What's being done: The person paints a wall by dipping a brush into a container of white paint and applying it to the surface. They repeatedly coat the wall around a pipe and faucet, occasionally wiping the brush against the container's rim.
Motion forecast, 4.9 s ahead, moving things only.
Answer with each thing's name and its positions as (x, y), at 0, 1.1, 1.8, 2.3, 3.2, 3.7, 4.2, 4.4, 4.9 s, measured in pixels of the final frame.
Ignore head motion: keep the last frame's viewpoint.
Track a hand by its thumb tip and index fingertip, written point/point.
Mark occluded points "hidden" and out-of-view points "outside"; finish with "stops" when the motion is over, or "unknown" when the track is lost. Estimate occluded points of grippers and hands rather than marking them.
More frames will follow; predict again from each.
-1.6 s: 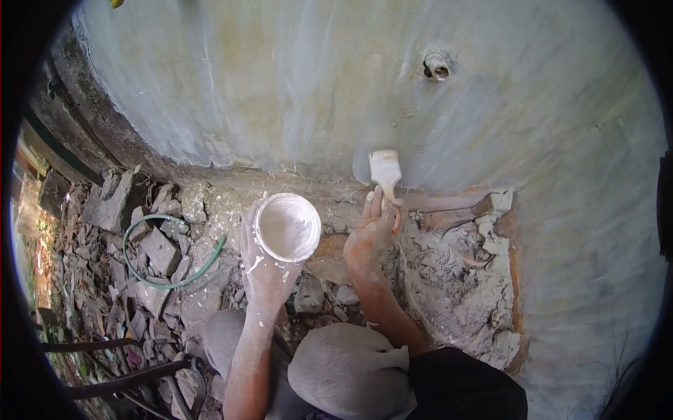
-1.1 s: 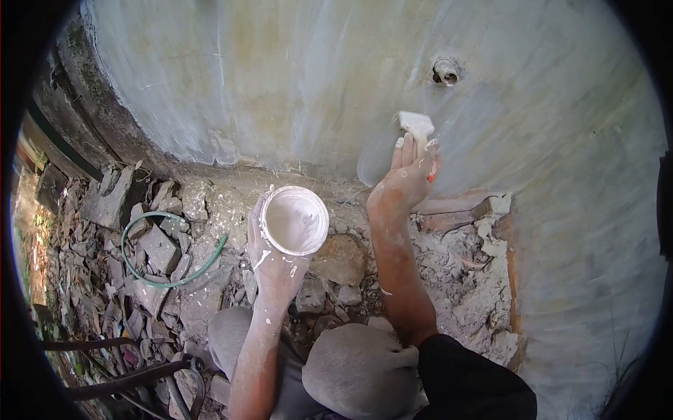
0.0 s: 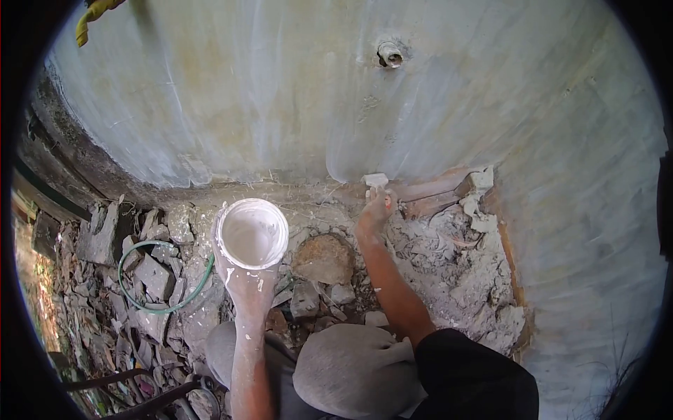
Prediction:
white paint container: (252, 234) (259, 233) (255, 237) (246, 241) (220, 247) (215, 252) (214, 231) (207, 230) (152, 269)
paintbrush with orange-tipped handle: (379, 187) (445, 111) (389, 192) (344, 205) (326, 177) (325, 174) outside outside (250, 204)
left hand: (273, 248)/(238, 224) (278, 249)/(243, 224) (274, 253)/(246, 233) (267, 253)/(234, 233) (245, 262)/(209, 247) (237, 260)/(197, 246) (228, 236)/(179, 221) (221, 235)/(169, 221) (170, 265)/(126, 268)
right hand: (380, 188)/(386, 187) (455, 142)/(450, 131) (396, 202)/(400, 201) (350, 219)/(352, 215) (330, 195)/(334, 191) (319, 169)/(321, 175) outside outside (254, 202)/(262, 198)

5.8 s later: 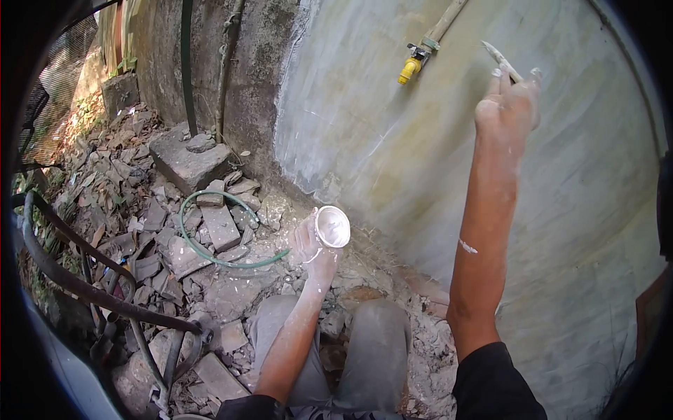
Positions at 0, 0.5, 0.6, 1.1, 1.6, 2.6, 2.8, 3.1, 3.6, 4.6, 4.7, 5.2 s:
white paint container: (330, 228) (348, 232) (356, 236) (355, 253) (347, 246) (352, 257) (347, 255) (350, 257) (353, 257) (348, 255) (346, 252) (340, 240)
paintbrush with orange-tipped handle: (508, 68) (440, 202) (438, 209) (386, 251) (373, 224) (389, 258) (385, 251) (393, 244) (391, 255) (376, 238) (369, 235) (367, 226)
left hand: (333, 234)/(315, 211) (355, 239)/(331, 213) (361, 242)/(340, 215) (364, 257)/(344, 229) (356, 248)/(341, 224) (352, 261)/(349, 237) (347, 258)/(343, 235) (347, 257)/(347, 233) (357, 269)/(354, 235) (355, 266)/(350, 235) (354, 261)/(349, 232) (347, 248)/(337, 221)
right hand: (532, 75)/(519, 78) (486, 222)/(482, 207) (479, 226)/(476, 211) (393, 255)/(392, 240) (398, 202)/(385, 204) (396, 268)/(395, 259) (394, 250)/(394, 243) (402, 250)/(400, 242) (405, 265)/(394, 256) (396, 213)/(383, 215) (394, 210)/(382, 213) (399, 211)/(389, 213)

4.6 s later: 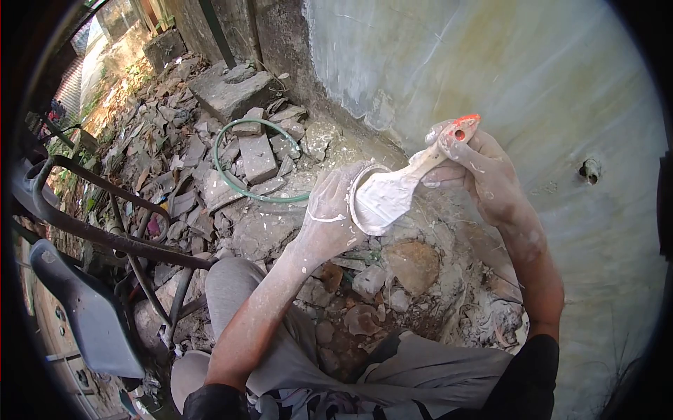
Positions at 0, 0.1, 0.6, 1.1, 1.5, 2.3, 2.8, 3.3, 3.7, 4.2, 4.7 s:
white paint container: (368, 198) (365, 193) (357, 174) (354, 162) (361, 160) (336, 141) (325, 138) (331, 139) (327, 137) (370, 168) (343, 150)
paintbrush with orange-tipped handle: (409, 176) (404, 171) (409, 158) (575, 46) (508, 9) (485, 6) (436, 142) (409, 146) (458, 85) (389, 170) (421, 111)
left hand: (381, 217)/(372, 167) (380, 209)/(368, 161) (370, 188)/(349, 143) (364, 182)/(335, 133) (372, 177)/(339, 130) (356, 156)/(306, 114) (347, 150)/(295, 111) (350, 153)/(303, 111) (344, 151)/(303, 114) (383, 181)/(348, 128) (375, 163)/(322, 115)
right hand: (445, 136)/(427, 139) (448, 134)/(430, 138) (460, 141)/(445, 141) (606, 97)/(605, 77) (496, 45)/(494, 40) (464, 51)/(461, 48) (414, 176)/(414, 170) (408, 136)/(408, 133) (507, 62)/(502, 50) (407, 200)/(402, 180) (488, 81)/(483, 61)

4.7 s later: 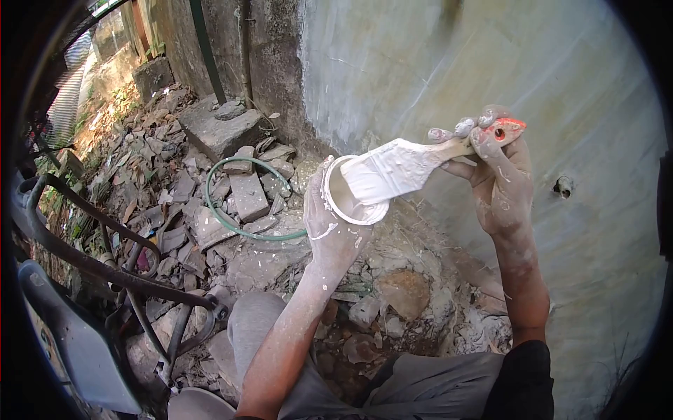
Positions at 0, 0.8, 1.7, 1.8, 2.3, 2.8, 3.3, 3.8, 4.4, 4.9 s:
white paint container: (352, 191) (361, 188) (357, 180) (355, 180) (346, 178) (342, 178) (342, 178) (337, 178) (336, 176) (321, 173)
paintbrush with orange-tipped handle: (426, 159) (411, 172) (491, 86) (464, 113) (440, 132) (439, 156) (466, 88) (395, 192) (410, 206) (454, 61)
left hand: (379, 201)/(336, 160) (373, 201)/(347, 161) (369, 193)/(337, 160) (368, 194)/(333, 158) (361, 192)/(326, 156) (360, 189)/(322, 155) (360, 188)/(322, 156) (357, 190)/(318, 158) (355, 188)/(317, 155) (341, 185)/(301, 155)
right hand: (478, 133)/(474, 116) (464, 156)/(452, 154) (477, 132)/(477, 126) (447, 158)/(446, 152) (423, 171)/(417, 166) (417, 186)/(413, 182) (431, 127)/(426, 124) (380, 226)/(381, 224) (394, 232)/(394, 233) (415, 105)/(413, 103)

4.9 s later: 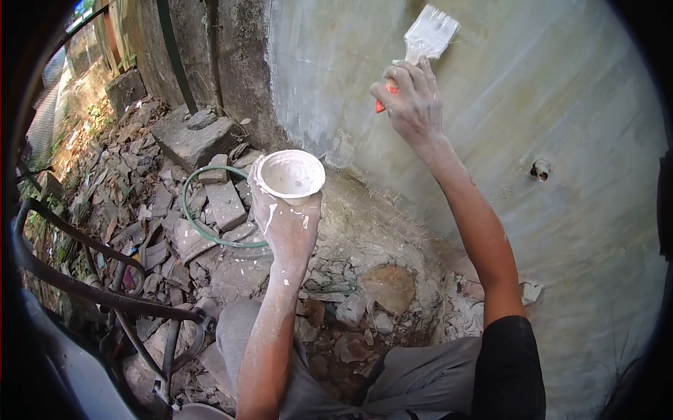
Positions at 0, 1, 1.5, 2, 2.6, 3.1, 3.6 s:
white paint container: (290, 175) (281, 172) (291, 174) (291, 174) (294, 174) (290, 178) (287, 149)
paintbrush with orange-tipped handle: (419, 52) (468, 25) (399, 151) (474, 9) (354, 214) (437, 150) (565, 19)
left hand: (311, 186)/(269, 160) (299, 184)/(265, 163) (316, 182)/(266, 156) (312, 184)/(260, 160) (316, 187)/(258, 156) (331, 163)/(283, 131) (359, 14)/outside
right hand: (382, 100)/(379, 98) (430, 74)/(429, 74) (382, 193)/(384, 189) (438, 55)/(439, 53) (349, 250)/(346, 244) (421, 219)/(421, 220) (587, 57)/(588, 24)

